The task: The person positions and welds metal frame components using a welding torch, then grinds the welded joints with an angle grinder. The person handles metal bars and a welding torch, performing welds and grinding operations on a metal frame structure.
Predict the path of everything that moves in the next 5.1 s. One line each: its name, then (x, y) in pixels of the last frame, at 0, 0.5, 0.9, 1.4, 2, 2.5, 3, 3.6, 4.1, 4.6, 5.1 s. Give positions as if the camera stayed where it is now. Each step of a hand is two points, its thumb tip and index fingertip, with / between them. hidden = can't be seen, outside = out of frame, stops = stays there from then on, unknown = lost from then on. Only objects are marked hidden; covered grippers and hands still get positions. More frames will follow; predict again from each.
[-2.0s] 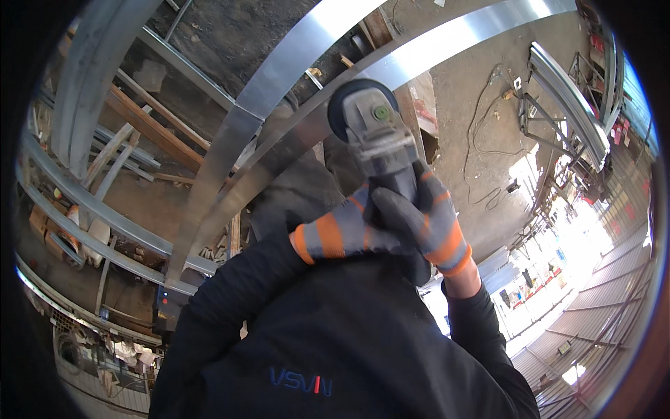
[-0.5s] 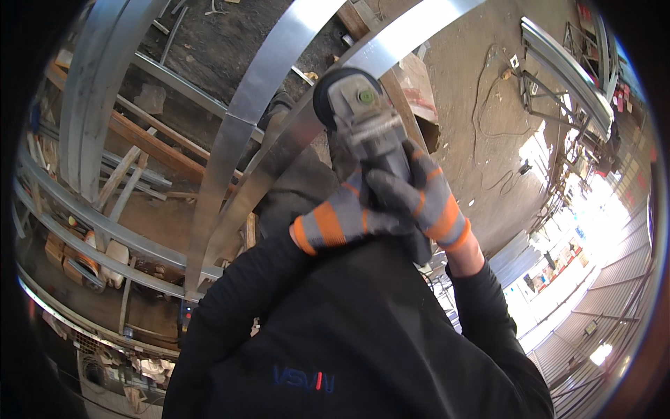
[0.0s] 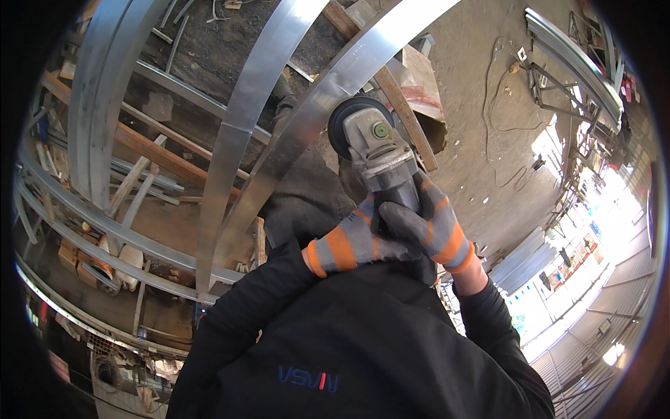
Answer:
angle grinder: (389, 175) (383, 163) (386, 166) (387, 163) (387, 161) (383, 160) (380, 147) (430, 193) (408, 170) (377, 150) (370, 141)
left hand: (409, 253)/(413, 193) (409, 249)/(409, 184) (412, 250)/(413, 185) (413, 243)/(411, 178) (411, 247)/(409, 177) (412, 244)/(412, 177) (416, 242)/(417, 181) (303, 158)/(279, 118) (394, 248)/(395, 200) (413, 242)/(403, 174) (407, 240)/(401, 171)
right hand: (386, 215)/(391, 178) (380, 208)/(388, 172) (384, 205)/(390, 172) (382, 199)/(387, 169) (389, 204)/(378, 174) (383, 198)/(384, 160) (392, 204)/(384, 169) (425, 228)/(423, 195) (405, 214)/(406, 173) (373, 195)/(384, 158) (366, 194)/(375, 154)

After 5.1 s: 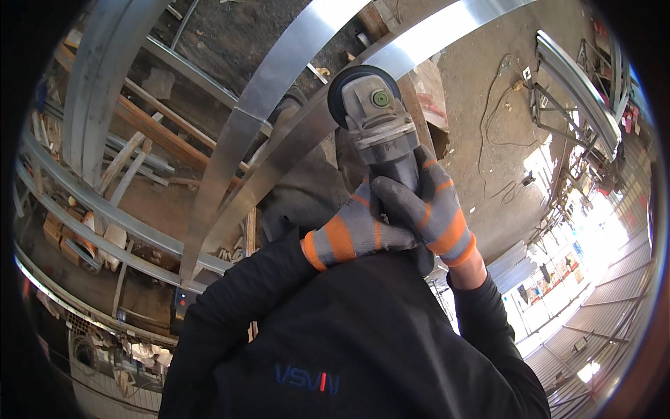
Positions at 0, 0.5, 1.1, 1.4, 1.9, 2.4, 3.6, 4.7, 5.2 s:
angle grinder: (387, 147) (387, 149) (389, 150) (391, 153) (404, 178) (395, 161) (404, 153) (390, 149) (385, 153)
left hand: (412, 246)/(411, 179) (413, 249)/(411, 178) (411, 246)/(412, 184) (413, 247)/(410, 177) (419, 257)/(412, 190) (412, 249)/(416, 192) (418, 249)/(423, 189) (410, 236)/(397, 168) (403, 237)/(396, 175)
right hand: (380, 199)/(390, 160) (384, 197)/(393, 162) (380, 201)/(390, 166) (383, 197)/(384, 162) (397, 215)/(401, 178) (391, 211)/(395, 173) (402, 210)/(391, 185) (388, 208)/(380, 181) (389, 193)/(387, 159)

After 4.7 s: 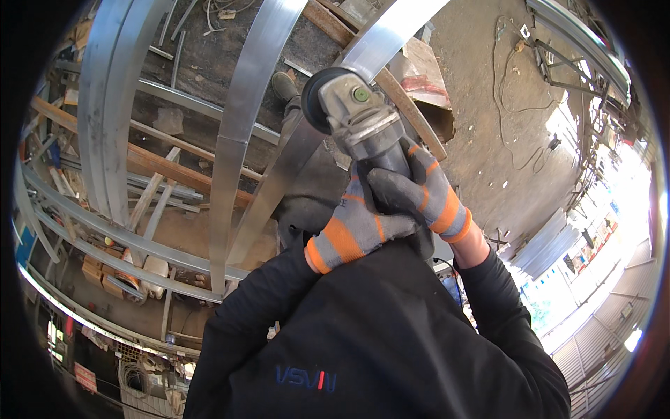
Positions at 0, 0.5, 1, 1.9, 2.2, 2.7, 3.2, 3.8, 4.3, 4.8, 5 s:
angle grinder: (373, 141) (369, 146) (385, 155) (390, 156) (391, 156) (395, 158) (406, 166) (395, 147) (392, 142) (393, 137) (388, 144)
left hand: (412, 225)/(388, 158) (408, 227)/(390, 166) (417, 231)/(401, 176) (423, 234)/(406, 170) (423, 235)/(405, 174) (423, 233)/(405, 170) (431, 241)/(415, 174) (429, 232)/(417, 164) (427, 234)/(419, 165) (427, 228)/(413, 162) (426, 221)/(404, 154)
right hand: (382, 201)/(365, 176) (375, 186)/(372, 152) (392, 202)/(381, 173) (399, 193)/(391, 165) (398, 197)/(393, 163) (404, 195)/(393, 162) (404, 203)/(407, 166) (393, 188)/(401, 159) (393, 182)/(390, 155) (389, 182)/(388, 147) (388, 179)/(388, 143)

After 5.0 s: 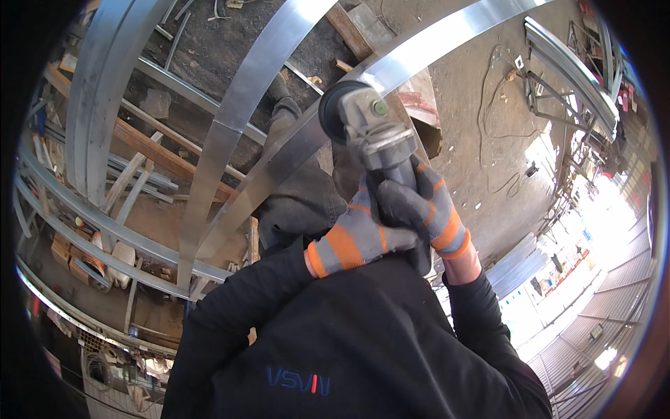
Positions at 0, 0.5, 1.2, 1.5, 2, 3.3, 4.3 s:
angle grinder: (386, 153) (451, 178) (400, 168) (395, 160) (374, 163) (381, 178) (392, 159)
long shiny square metal tube: (348, 92) (360, 87) (352, 88) stops
left hand: (415, 230)/(398, 165) (314, 165)/(294, 125) (298, 167)/(272, 135) (297, 166)/(270, 138) stops
right hand: (386, 186)/(386, 153) (446, 213)/(437, 189) (391, 203)/(396, 173) (387, 192)/(390, 165) (373, 198)/(377, 163) (386, 203)/(386, 173) (390, 195)/(383, 164)

